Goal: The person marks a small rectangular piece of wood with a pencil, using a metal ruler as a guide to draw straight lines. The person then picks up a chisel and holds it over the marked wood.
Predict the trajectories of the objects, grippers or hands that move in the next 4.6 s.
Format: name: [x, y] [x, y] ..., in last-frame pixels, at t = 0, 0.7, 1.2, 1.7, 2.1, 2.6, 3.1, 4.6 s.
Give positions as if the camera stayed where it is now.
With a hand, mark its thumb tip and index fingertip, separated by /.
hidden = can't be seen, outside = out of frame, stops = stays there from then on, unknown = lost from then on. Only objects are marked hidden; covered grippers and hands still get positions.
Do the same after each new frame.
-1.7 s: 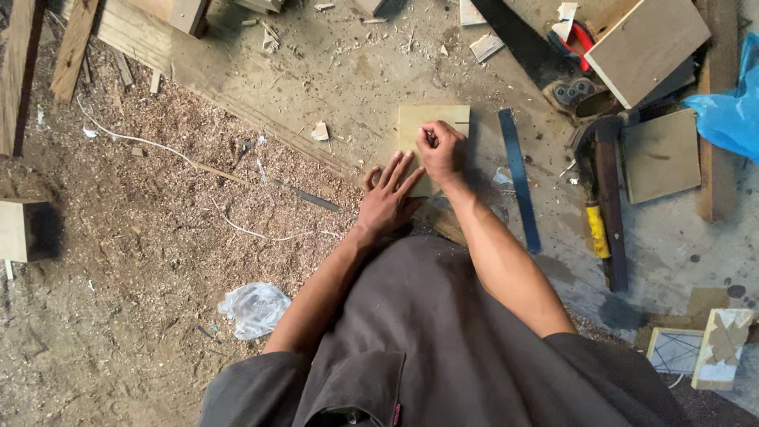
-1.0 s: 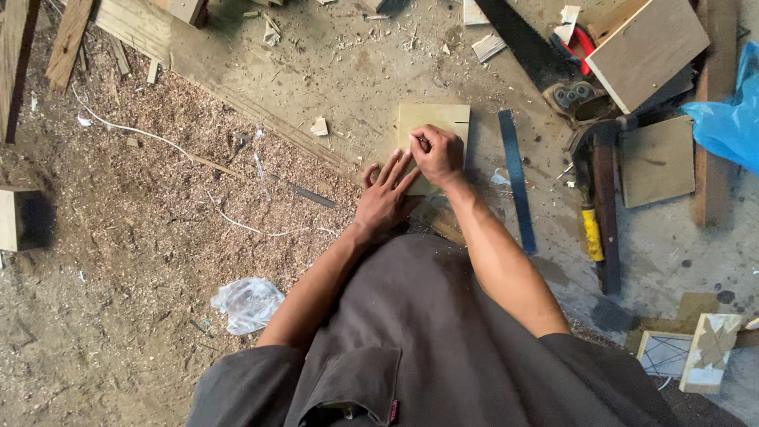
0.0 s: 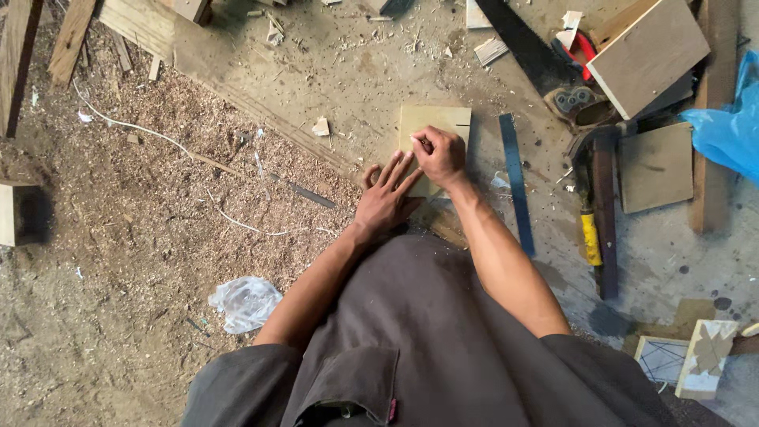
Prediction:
short pencil: [417, 140] [421, 134] [464, 134] [508, 134] [510, 145] [508, 151] [513, 155] [491, 145]
right hand: [416, 138]/[417, 138] [421, 134]/[423, 134] [472, 111]/[473, 114] [509, 132]/[508, 136] [516, 141]/[508, 155] [511, 149]/[511, 148] [517, 154]/[518, 152] [487, 143]/[488, 141]

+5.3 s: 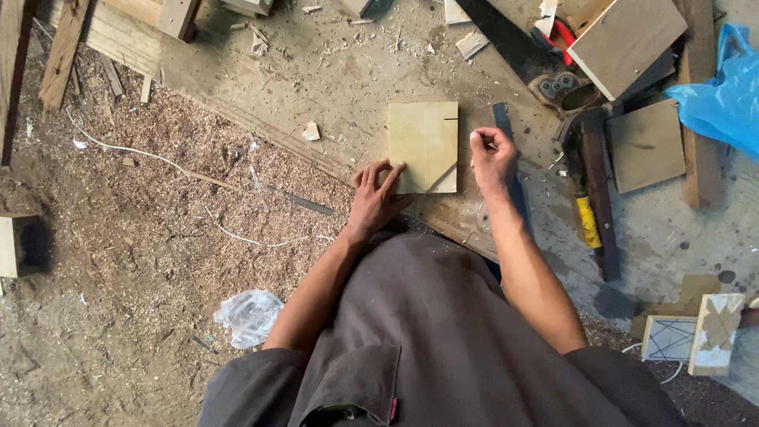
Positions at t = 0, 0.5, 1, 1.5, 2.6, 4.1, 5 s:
short pencil: [477, 136] [479, 139] [473, 137] [461, 139] [411, 133] [410, 136] [403, 144]
right hand: [473, 135]/[473, 135] [476, 136]/[476, 136] [470, 136]/[471, 135] [456, 138]/[457, 136] [410, 134]/[408, 130] [410, 135]/[411, 133] [403, 141]/[405, 142]

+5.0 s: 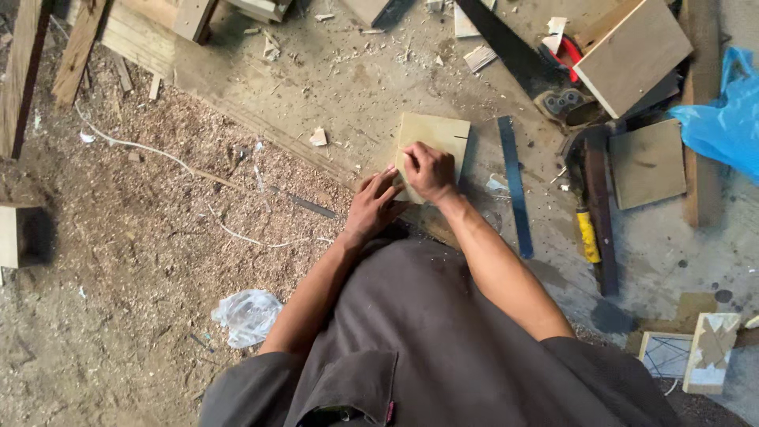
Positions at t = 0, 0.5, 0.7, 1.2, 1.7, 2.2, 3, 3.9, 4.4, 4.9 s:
small rectangular wood piece: [429, 157] [427, 160] [420, 166] [430, 159] [438, 168] [439, 174] stops
short pencil: [408, 154] [414, 146] [457, 149] [472, 149] [455, 157] [433, 159] [437, 157] stops
left hand: [406, 204]/[401, 181] [404, 207]/[400, 184] [408, 204]/[391, 175] [438, 188]/[402, 152] [434, 184]/[395, 144] [431, 191]/[405, 137] [434, 189]/[406, 134] [433, 191]/[406, 135] stops
right hand: [408, 151]/[409, 152] [412, 146]/[415, 145] [464, 136]/[463, 132] [478, 141]/[474, 142] [451, 151]/[453, 150] [431, 159]/[434, 157] [433, 152]/[437, 153] [442, 150]/[445, 153] [442, 152]/[444, 157] [436, 156]/[439, 159]

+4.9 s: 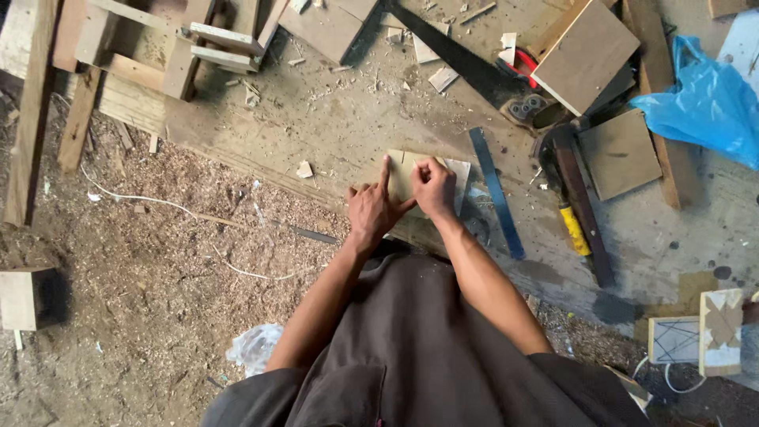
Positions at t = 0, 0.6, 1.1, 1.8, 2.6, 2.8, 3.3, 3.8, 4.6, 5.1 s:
small rectangular wood piece: [422, 184] [413, 186] [414, 185] [413, 174] stops
short pencil: [419, 170] [409, 168] [424, 165] [448, 187] [450, 161] [446, 165] [450, 162] [427, 147] [381, 172] [468, 127]
left hand: [417, 203]/[383, 155] [413, 203]/[379, 155] [414, 204]/[367, 168] [406, 203]/[367, 183] [420, 215]/[377, 188] [419, 213]/[376, 188] [418, 215]/[376, 189] [418, 213]/[376, 188] [411, 209]/[375, 181] [410, 209]/[374, 182]
right hand: [414, 166]/[418, 169] [413, 162]/[418, 164] [425, 158]/[427, 161] [453, 179]/[457, 176] [463, 159]/[463, 157] [455, 167]/[456, 165] [457, 164]/[457, 162] [432, 146]/[432, 146] [391, 164]/[393, 167] [476, 125]/[474, 122]

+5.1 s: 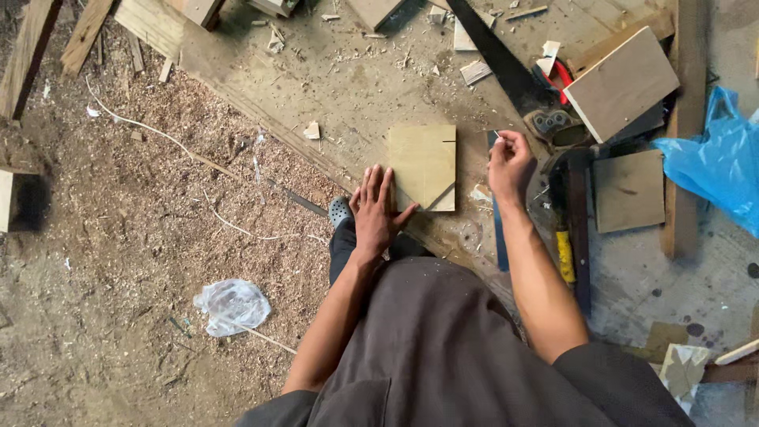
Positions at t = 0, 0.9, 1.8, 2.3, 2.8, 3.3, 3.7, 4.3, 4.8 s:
small rectangular wood piece: [422, 167] [438, 166] [461, 169] [474, 172] [472, 157] [470, 159] [457, 177] [468, 198] [466, 196]
short pencil: [498, 136] [516, 191] [573, 192] stops
yellow-handled chisel: [563, 241] [563, 241] [522, 231] [527, 228] [548, 181] [556, 165] [571, 169] [573, 139] [573, 136]
left hand: [415, 205]/[386, 169] [428, 207]/[398, 169] [475, 224]/[465, 180] [476, 227]/[478, 191] [421, 193]/[444, 174] [442, 201]/[433, 173] [453, 205]/[424, 168] [474, 208]/[454, 161] [471, 209]/[465, 162]
right hand: [499, 138]/[498, 135] [512, 189]/[516, 169] [517, 228]/[523, 229] [537, 218]/[525, 200] [548, 200]/[563, 186] [546, 176]/[555, 154] [553, 173]/[565, 149] [569, 146]/[578, 129] [569, 144]/[577, 125]

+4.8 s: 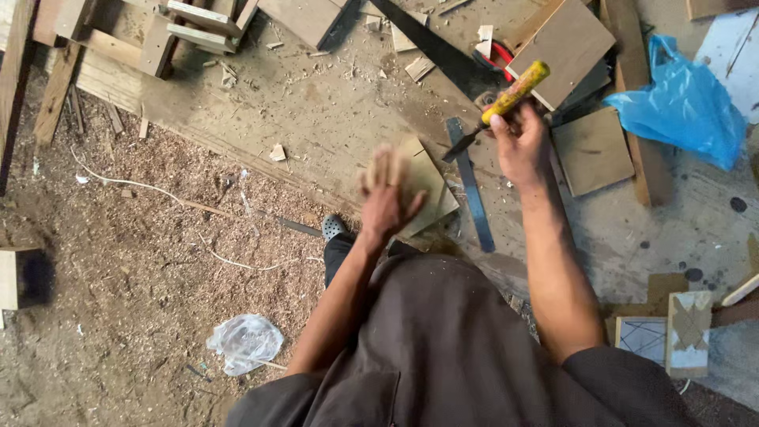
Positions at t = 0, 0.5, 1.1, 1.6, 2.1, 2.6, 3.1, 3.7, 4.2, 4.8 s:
yellow-handled chisel: [499, 108] [436, 96] [419, 96] [404, 100] [399, 101] [398, 110] [398, 113] [394, 114] stops
left hand: [426, 198]/[409, 154] [406, 205]/[366, 156] [401, 196]/[360, 163] [397, 193]/[362, 159] [397, 194]/[362, 159] [422, 97]/[408, 65] [412, 65]/[407, 95] [403, 63]/[404, 90] [400, 61]/[405, 89] [407, 64]/[400, 95]
right hand: [494, 116]/[499, 97] [433, 108]/[431, 100] [421, 107]/[417, 97] [408, 110]/[403, 96] [404, 112]/[401, 94] [406, 121]/[408, 106] [408, 127]/[404, 113] [409, 157]/[406, 149] [406, 157]/[404, 149] [411, 152]/[410, 146]

